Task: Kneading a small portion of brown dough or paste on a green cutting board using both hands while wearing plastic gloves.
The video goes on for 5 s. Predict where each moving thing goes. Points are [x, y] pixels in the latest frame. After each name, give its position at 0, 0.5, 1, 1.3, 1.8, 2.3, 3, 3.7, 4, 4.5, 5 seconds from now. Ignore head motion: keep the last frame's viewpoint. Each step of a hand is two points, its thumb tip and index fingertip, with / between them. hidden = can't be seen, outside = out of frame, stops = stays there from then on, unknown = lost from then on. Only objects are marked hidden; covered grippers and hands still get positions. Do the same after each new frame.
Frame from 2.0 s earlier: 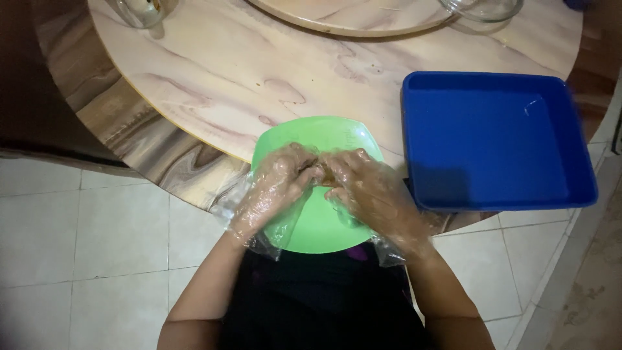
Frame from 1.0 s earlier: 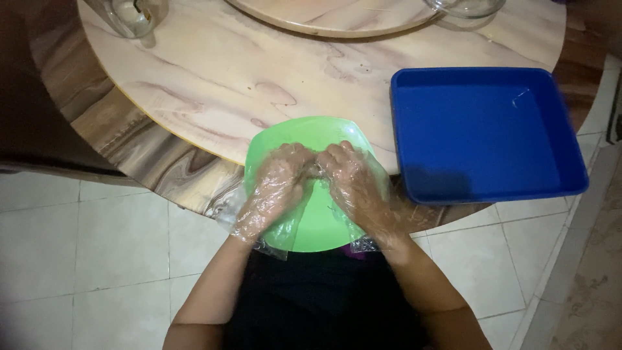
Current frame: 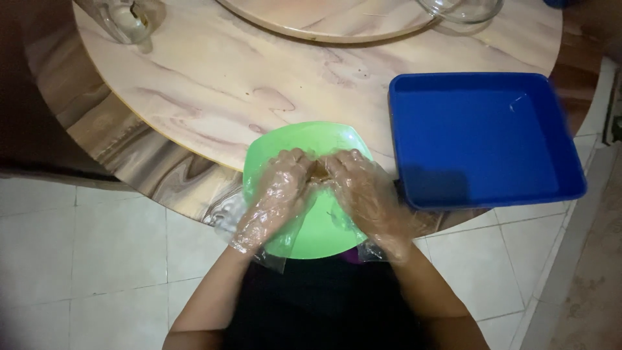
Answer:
small lump of brown dough: [318, 174] [319, 177] [313, 174] [325, 177] [319, 187] [314, 187] [309, 185] [309, 180] [311, 181] [314, 182] [310, 178]
left hand: [311, 186]/[312, 171] [311, 186]/[318, 178] [302, 185]/[293, 178] [300, 170]/[298, 176] [332, 223]/[315, 157] [311, 212]/[316, 158] [298, 195]/[316, 189] [310, 192]/[307, 163] [307, 194]/[310, 175] [303, 188]/[313, 182] [316, 188]/[314, 172]
right hand: [330, 182]/[324, 163] [332, 178]/[329, 172] [332, 181]/[327, 172] [327, 199]/[325, 168] [326, 207]/[317, 164] [313, 207]/[310, 168] [321, 182]/[315, 185] [322, 198]/[317, 172] [325, 190]/[322, 176] [330, 186]/[323, 181] [322, 190]/[319, 176]

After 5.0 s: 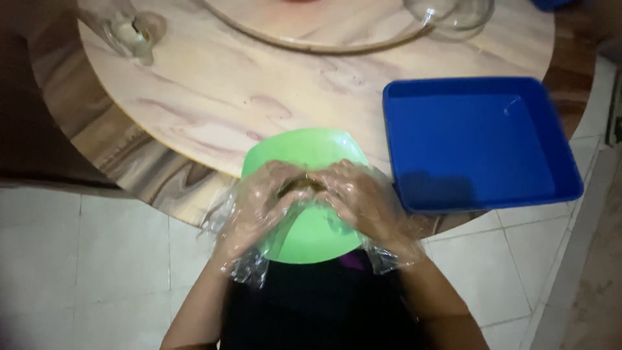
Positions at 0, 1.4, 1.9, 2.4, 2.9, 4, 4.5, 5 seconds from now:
left hand: [310, 194]/[308, 178] [317, 178]/[311, 179] [316, 178]/[311, 178] [314, 180]/[310, 177] [315, 179]/[310, 177] [304, 204]/[296, 181] [301, 196]/[300, 192] [299, 188]/[301, 176]
right hand: [317, 196]/[313, 182] [315, 189]/[311, 181] [315, 188]/[311, 180] [323, 181]/[315, 182] [317, 183]/[318, 182] [330, 204]/[328, 180] [327, 200]/[335, 193] [321, 188]/[318, 173]

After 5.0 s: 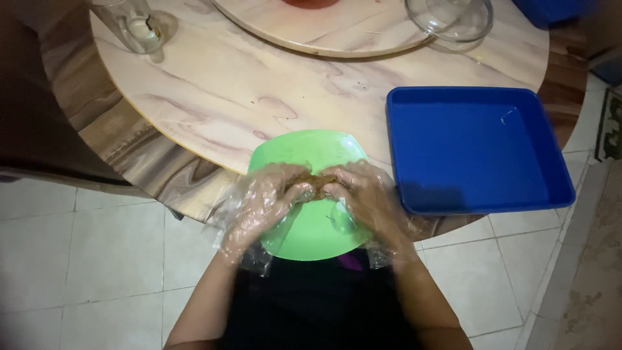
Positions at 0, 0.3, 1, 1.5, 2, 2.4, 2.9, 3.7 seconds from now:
left hand: [307, 183]/[309, 172] [306, 197]/[309, 172] [304, 183]/[301, 183] [308, 191]/[311, 178] [310, 187]/[316, 175] [305, 195]/[325, 174] [316, 194]/[321, 183] [308, 189]/[313, 168]
right hand: [328, 185]/[325, 170] [323, 202]/[317, 170] [338, 189]/[330, 190] [309, 191]/[312, 172] [320, 185]/[319, 182] [340, 202]/[325, 167] [338, 193]/[333, 175] [326, 194]/[322, 178]

